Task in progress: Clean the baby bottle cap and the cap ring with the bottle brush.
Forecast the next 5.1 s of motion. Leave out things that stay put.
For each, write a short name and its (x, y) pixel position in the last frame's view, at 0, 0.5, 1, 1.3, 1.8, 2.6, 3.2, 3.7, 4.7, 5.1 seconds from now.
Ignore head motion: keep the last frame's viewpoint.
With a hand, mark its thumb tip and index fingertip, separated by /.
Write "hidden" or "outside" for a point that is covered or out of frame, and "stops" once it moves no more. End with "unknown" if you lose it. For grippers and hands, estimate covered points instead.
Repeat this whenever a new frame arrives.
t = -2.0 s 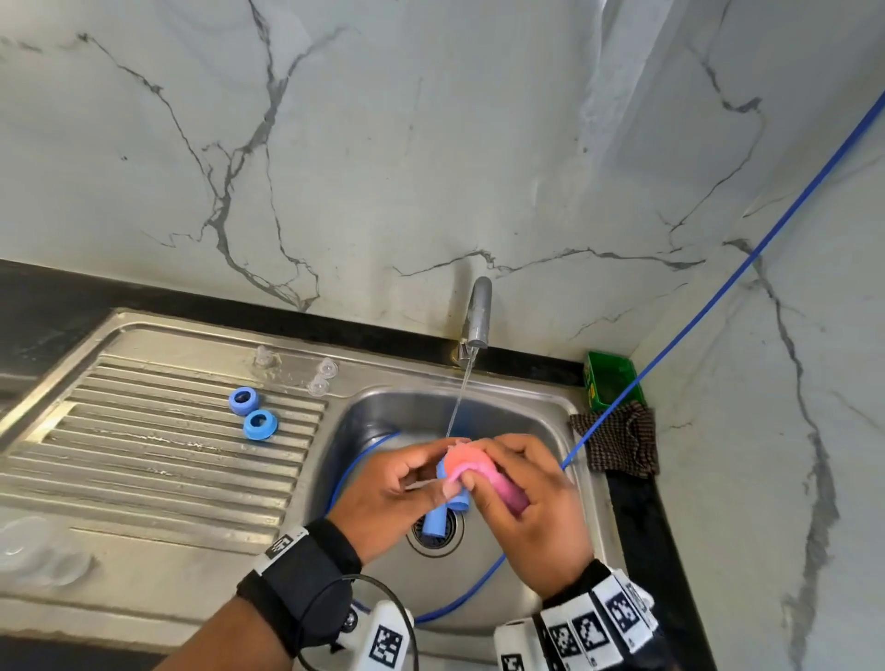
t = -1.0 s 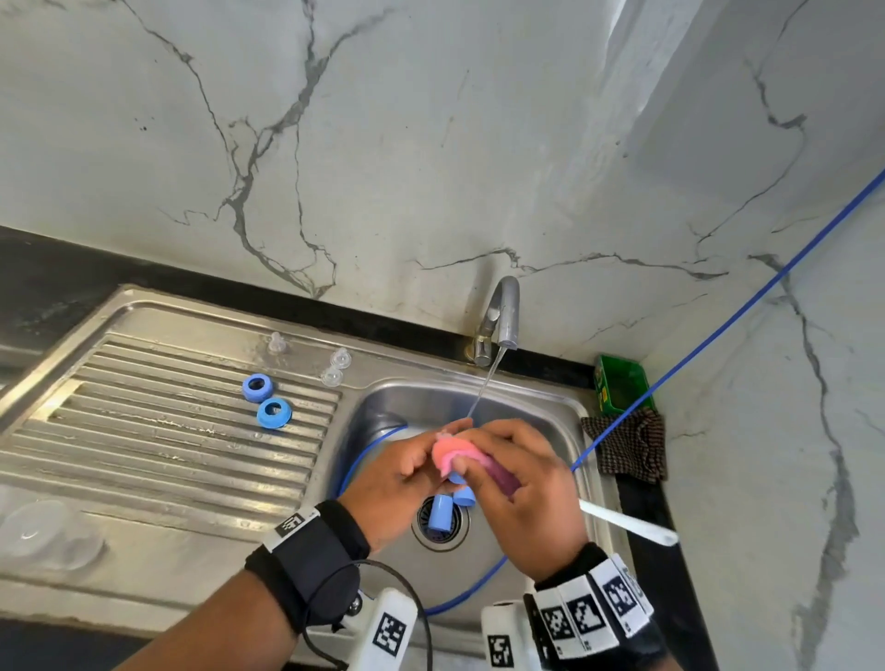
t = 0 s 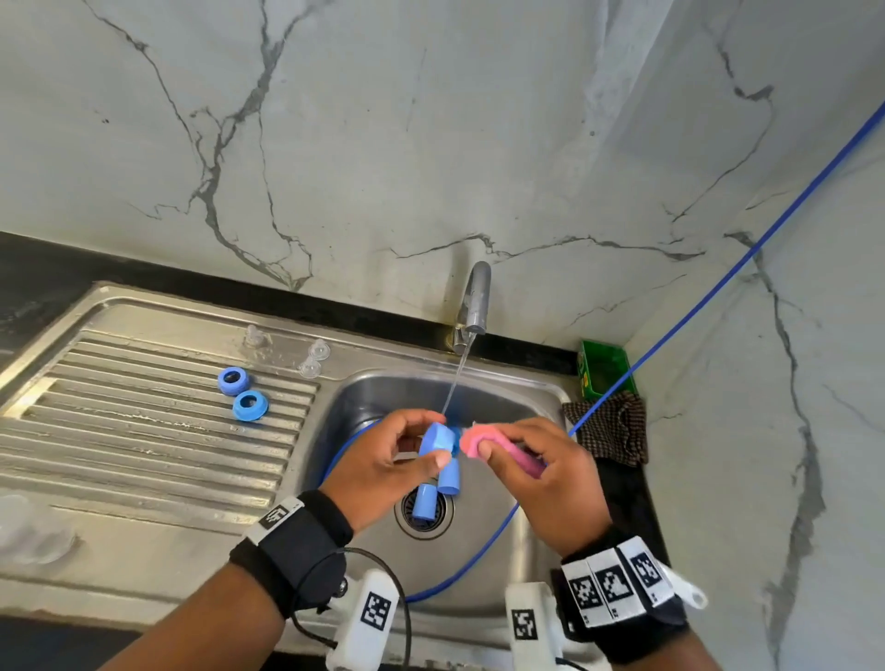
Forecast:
pink sponge bottle brush with white handle: (509, 450) (485, 449) (492, 467) (493, 487) (496, 467) (525, 479) (506, 467) (500, 438) (540, 410) (536, 392)
blue cap ring: (438, 443) (434, 439) (452, 446) (464, 454) (459, 444) (492, 460) (477, 436) (466, 422) (448, 398) (454, 393)
left hand: (447, 459)/(442, 418) (433, 464)/(443, 414) (452, 424)/(467, 459) (470, 477)/(486, 427) (459, 422)/(478, 450) (502, 434)/(498, 478) (474, 453)/(494, 411) (463, 408)/(475, 420) (437, 388)/(454, 391) (443, 386)/(458, 389)
right hand: (483, 448)/(478, 436) (458, 437)/(462, 433) (451, 470)/(453, 452) (481, 433)/(468, 462) (463, 468)/(456, 448) (487, 480)/(484, 469) (499, 421)/(499, 472) (466, 433)/(471, 443) (519, 408)/(524, 407) (520, 388)/(520, 389)

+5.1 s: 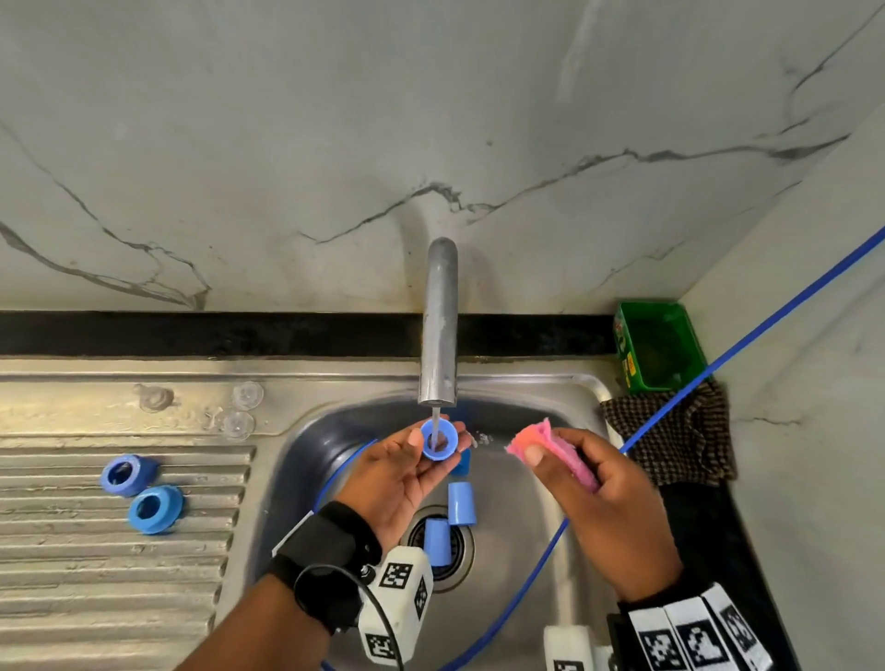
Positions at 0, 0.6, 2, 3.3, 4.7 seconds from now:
pink sponge bottle brush with white handle: (561, 454) (591, 460) (514, 625) (544, 592) (543, 491)
blue cap ring: (438, 439) (427, 420) (343, 576) (129, 557) (129, 557)
light blue baby bottle cap: (437, 541) (437, 541) (437, 541) (437, 541) (433, 490)
left hand: (420, 432)/(445, 424) (406, 416)/(440, 409) (349, 626)/(344, 576) (393, 546)/(395, 512) (441, 498)/(428, 473)
right hand: (534, 454)/(534, 445) (560, 462)/(554, 447) (468, 634)/(473, 607) (513, 582)/(512, 567) (523, 483)/(523, 476)

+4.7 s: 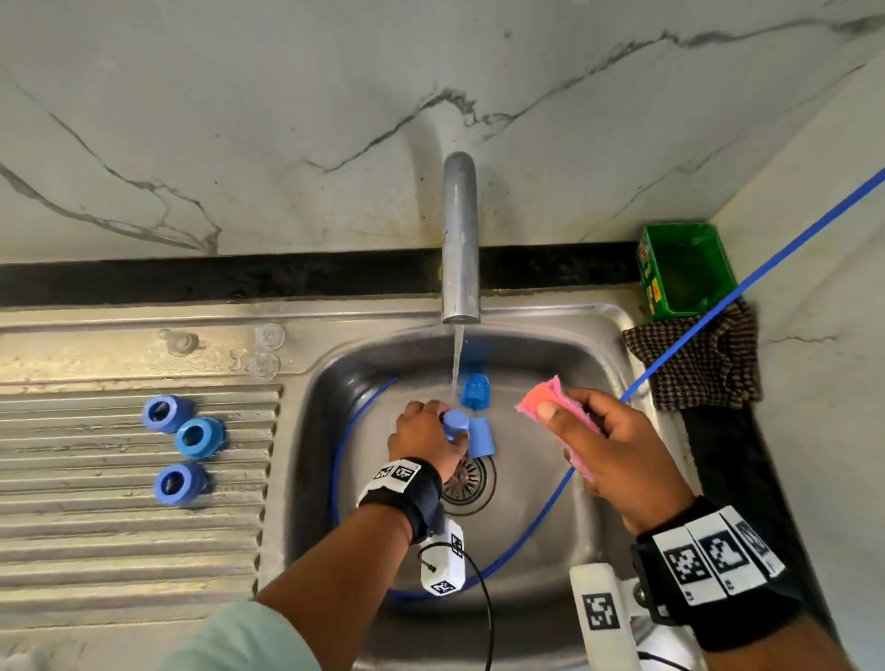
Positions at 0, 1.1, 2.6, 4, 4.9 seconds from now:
pink sponge bottle brush with white handle: (567, 412) (589, 549) (537, 651) (398, 646) (513, 611)
light blue baby bottle cap: (455, 423) (430, 477) (481, 647) (357, 618) (460, 587)
left hand: (463, 430)/(450, 407) (401, 428)/(443, 432) (494, 546)/(548, 585) (346, 529)/(419, 537) (449, 544)/(498, 509)
right hand: (546, 405)/(546, 400) (562, 538)/(559, 525) outside/(503, 579) (383, 660)/(371, 573) (504, 612)/(476, 540)

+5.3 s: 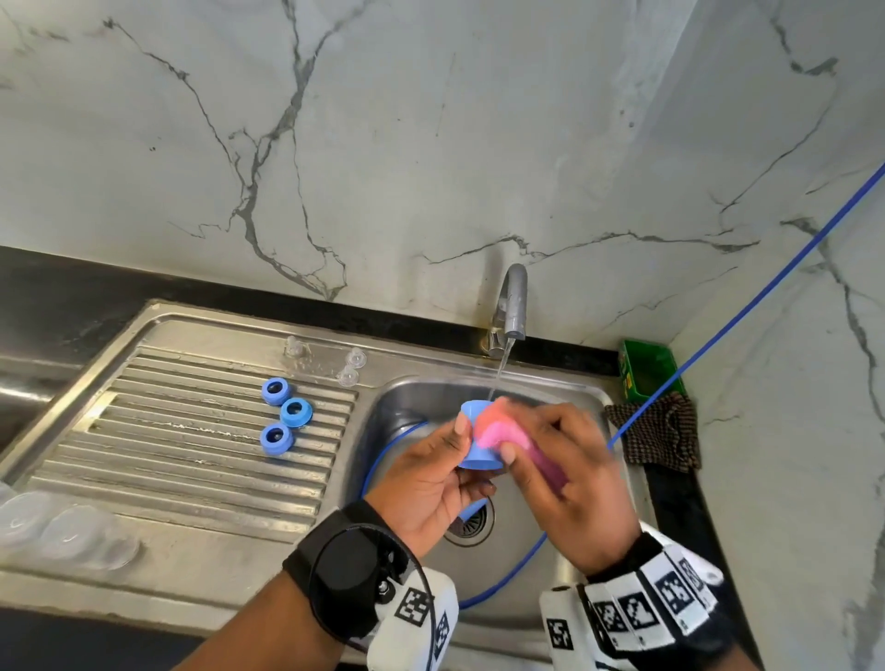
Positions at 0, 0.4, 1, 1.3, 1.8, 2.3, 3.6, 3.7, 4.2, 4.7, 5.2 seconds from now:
pink sponge bottle brush with white handle: (523, 444) (513, 430) (542, 452) (546, 468) (527, 456) (519, 452) (553, 452) (544, 462) (506, 491) (545, 496) (569, 475)
light blue baby bottle cap: (478, 436) (455, 445) (488, 453) (496, 456) (484, 465) (461, 446) (501, 428) (491, 429) (467, 463) (505, 464) (528, 456)
left hand: (462, 410)/(493, 420) (462, 449)/(476, 431) (508, 473)/(501, 423) (523, 474)/(515, 425) (519, 477)/(506, 444) (487, 467)/(481, 422) (516, 445)/(515, 394) (499, 444)/(501, 396) (481, 427)/(468, 465) (519, 450)/(517, 450) (526, 464)/(538, 439)
right hand: (507, 447)/(504, 403) (500, 433)/(492, 406) (530, 454)/(514, 426) (534, 465)/(517, 439) (517, 460)/(504, 435) (509, 449)/(490, 430) (527, 475)/(529, 419) (525, 491)/(518, 423) (481, 498)/(476, 482) (512, 508)/(518, 495) (532, 481)/(543, 490)

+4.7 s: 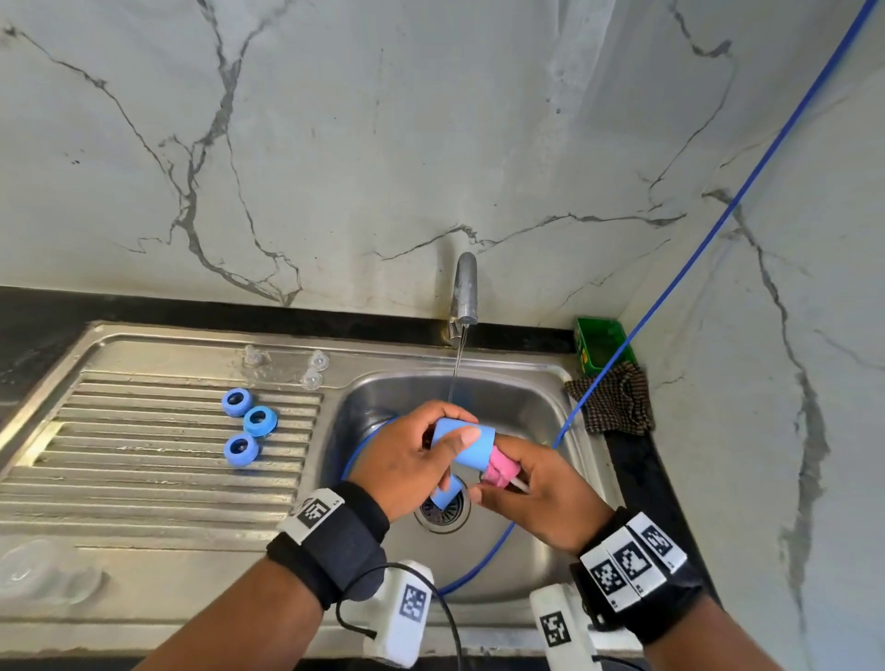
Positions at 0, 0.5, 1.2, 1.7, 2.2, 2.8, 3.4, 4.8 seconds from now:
pink sponge bottle brush with white handle: (505, 469) (526, 446) (519, 457) (531, 437) (527, 448) (520, 449) (525, 447) (520, 434)
light blue baby bottle cap: (465, 443) (486, 433) (479, 445) (492, 429) (489, 435) (473, 426) (488, 426) (478, 421)
left hand: (475, 428)/(475, 428) (484, 441)/(494, 416) (470, 449)/(493, 422) (487, 441)/(497, 411) (491, 408)/(488, 420) (474, 410)/(484, 407) (473, 432)/(490, 401) (478, 409)/(478, 409)
right hand: (475, 484)/(480, 471) (492, 456)/(504, 463) (480, 465)/(476, 460) (505, 427)/(520, 460) (487, 456)/(489, 456) (492, 463)/(501, 423) (492, 451)/(484, 443) (486, 435)/(490, 446)

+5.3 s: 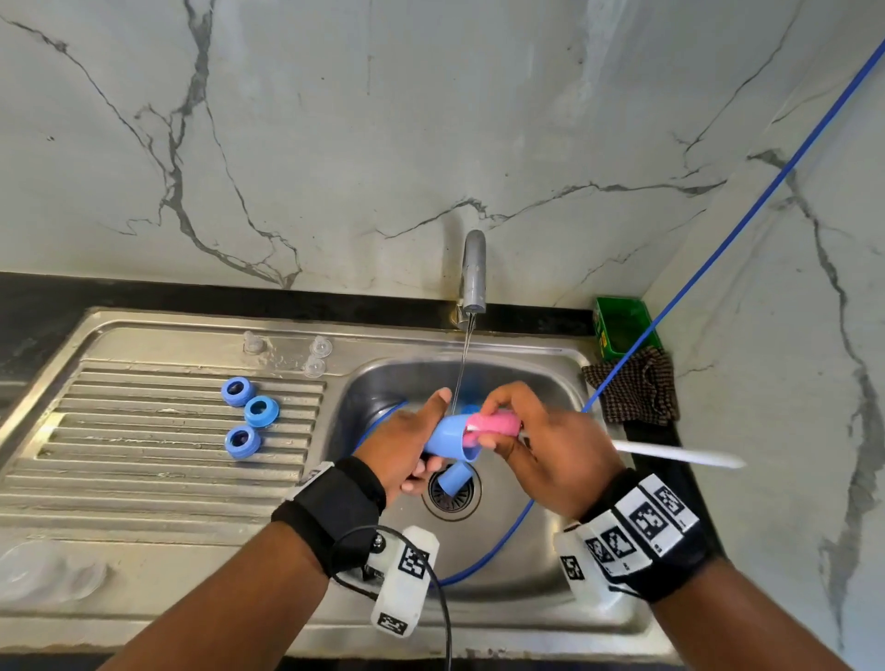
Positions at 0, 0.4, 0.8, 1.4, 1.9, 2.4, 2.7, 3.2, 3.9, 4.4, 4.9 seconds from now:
pink sponge bottle brush with white handle: (502, 426) (519, 408) (537, 384) (542, 380) (546, 379) (546, 379) (546, 379) (547, 378) (572, 386) (599, 415) (515, 424)
light blue baby bottle cap: (451, 437) (447, 392) (456, 372) (463, 372) (462, 355) (456, 347) (456, 340) (460, 347) (472, 335) (471, 389) (371, 410)
left hand: (448, 386)/(447, 440) (444, 373)/(447, 393) (472, 379)/(459, 356) (472, 378)/(463, 351) (475, 375)/(466, 344) (474, 362)/(464, 337) (473, 356)/(459, 334) (478, 361)/(463, 332) (482, 343)/(475, 319) (469, 362)/(490, 389) (383, 416)/(370, 393)
right hand: (482, 434)/(491, 409) (520, 411)/(532, 408) (538, 389)/(546, 387) (543, 383)/(550, 383) (548, 384)/(554, 384) (550, 385)/(556, 384) (548, 385)/(554, 384) (553, 383)/(556, 384) (581, 393)/(582, 392) (612, 425)/(606, 419) (515, 431)/(522, 426)

